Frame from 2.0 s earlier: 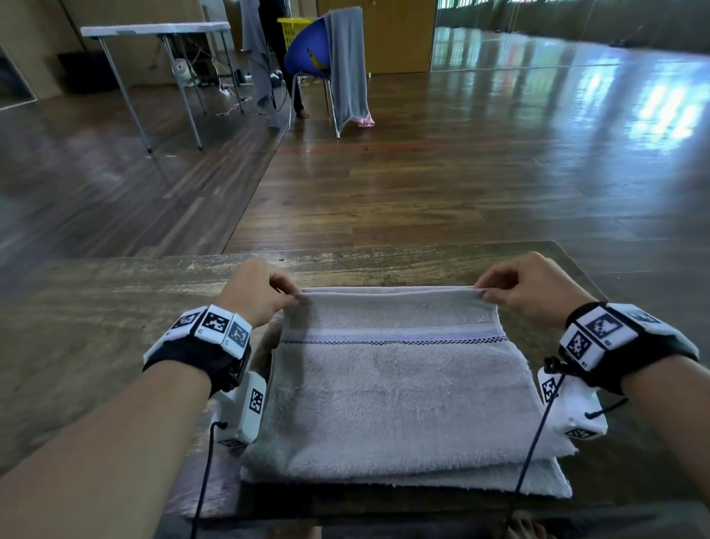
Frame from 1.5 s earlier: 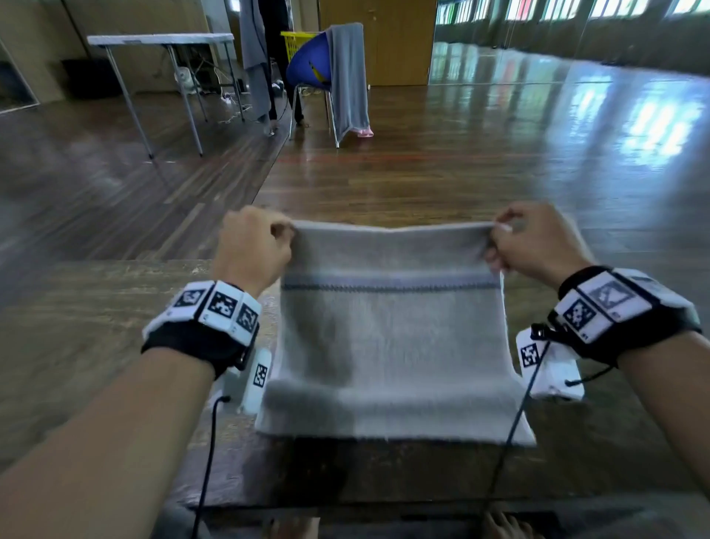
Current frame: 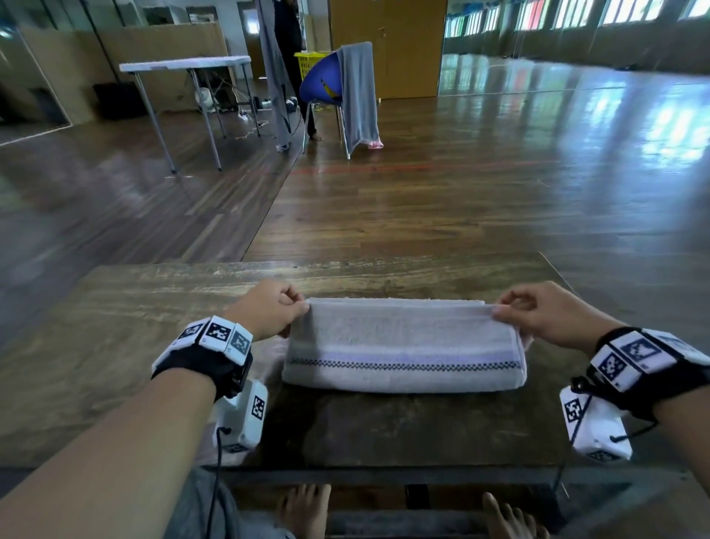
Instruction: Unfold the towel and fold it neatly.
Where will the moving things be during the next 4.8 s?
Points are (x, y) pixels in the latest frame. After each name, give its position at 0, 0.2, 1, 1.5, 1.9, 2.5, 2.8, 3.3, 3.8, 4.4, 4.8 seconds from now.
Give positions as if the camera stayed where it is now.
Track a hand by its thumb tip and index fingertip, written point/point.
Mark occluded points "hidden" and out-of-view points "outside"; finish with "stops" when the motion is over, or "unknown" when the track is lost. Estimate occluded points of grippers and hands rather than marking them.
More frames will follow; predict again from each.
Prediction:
light grey towel with checkered stripe: (404, 346) (403, 333) (397, 301) (395, 302) (395, 303) (396, 303) (396, 303) (395, 307) (398, 342) stops
left hand: (305, 305)/(299, 312) (315, 293)/(311, 299) (305, 263)/(313, 252) (315, 311)/(301, 319) (319, 318)/(293, 318) (309, 310)/(295, 319) (307, 318)/(294, 320) (336, 312)/(338, 323) (388, 363)/(383, 312) (363, 382)/(369, 312) (350, 385)/(353, 310)
right hand: (491, 313)/(498, 318) (479, 292)/(486, 299) (489, 261)/(483, 260) (488, 321)/(480, 308) (480, 319)/(485, 305) (485, 310)/(481, 294) (489, 325)/(486, 308) (451, 321)/(446, 327) (393, 371)/(389, 314) (416, 366)/(429, 308) (436, 365)/(462, 304)

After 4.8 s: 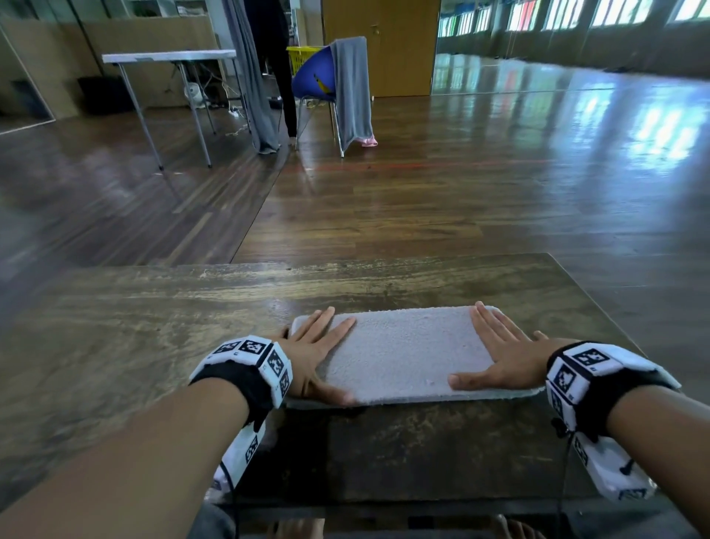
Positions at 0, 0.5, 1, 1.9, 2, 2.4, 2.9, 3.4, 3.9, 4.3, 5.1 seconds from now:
light grey towel with checkered stripe: (406, 356) (407, 356) (403, 337) (412, 295) (407, 292) (396, 367) (399, 358) (400, 347) (399, 341) stops
left hand: (351, 403)/(353, 318) (348, 341)/(338, 313) (354, 340)/(354, 318) (374, 280)/(368, 290) (368, 273)/(363, 288) (361, 326)/(338, 340) (369, 315)/(357, 311) (372, 319)/(364, 295) (401, 341)/(395, 333) (435, 386)/(426, 354) (453, 365)/(442, 367)
right hand: (448, 381)/(471, 310) (440, 341)/(438, 324) (431, 342)/(428, 321) (431, 373)/(419, 313) (422, 346)/(422, 318) (431, 354)/(433, 356) (430, 334)/(440, 340) (428, 322)/(475, 357) (438, 328)/(437, 335) (440, 338)/(444, 338) (441, 308)/(441, 310)

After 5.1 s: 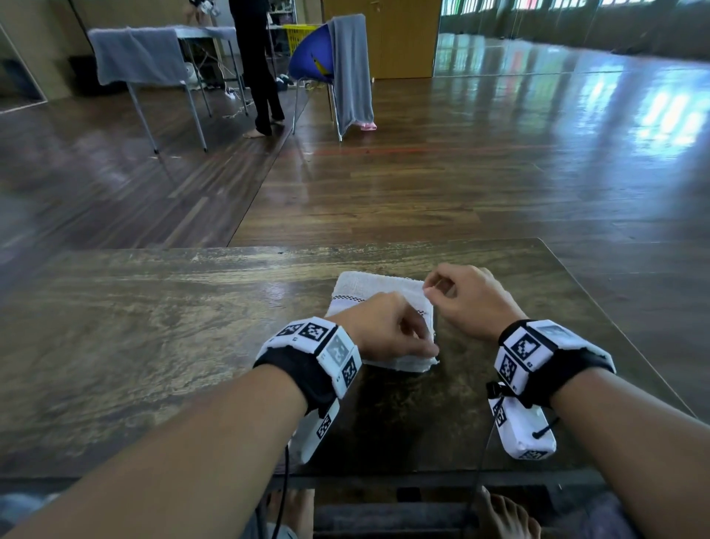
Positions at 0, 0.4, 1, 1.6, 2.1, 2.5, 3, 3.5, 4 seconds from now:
light grey towel with checkered stripe: (384, 319) (385, 323) (381, 323) (382, 314) (373, 284) (374, 264) (264, 211) outside outside
left hand: (436, 346)/(425, 348) (380, 319)/(375, 284) (375, 306)/(356, 278) (370, 292)/(354, 284) (359, 283)/(341, 256) (355, 254)/(321, 234) (215, 198)/(167, 169) outside outside
right hand: (427, 290)/(427, 293) (379, 334)/(383, 286) (377, 348)/(394, 289) (383, 315)/(399, 279) (389, 276)/(432, 254) (393, 249)/(402, 237) (286, 162)/(299, 148) outside outside

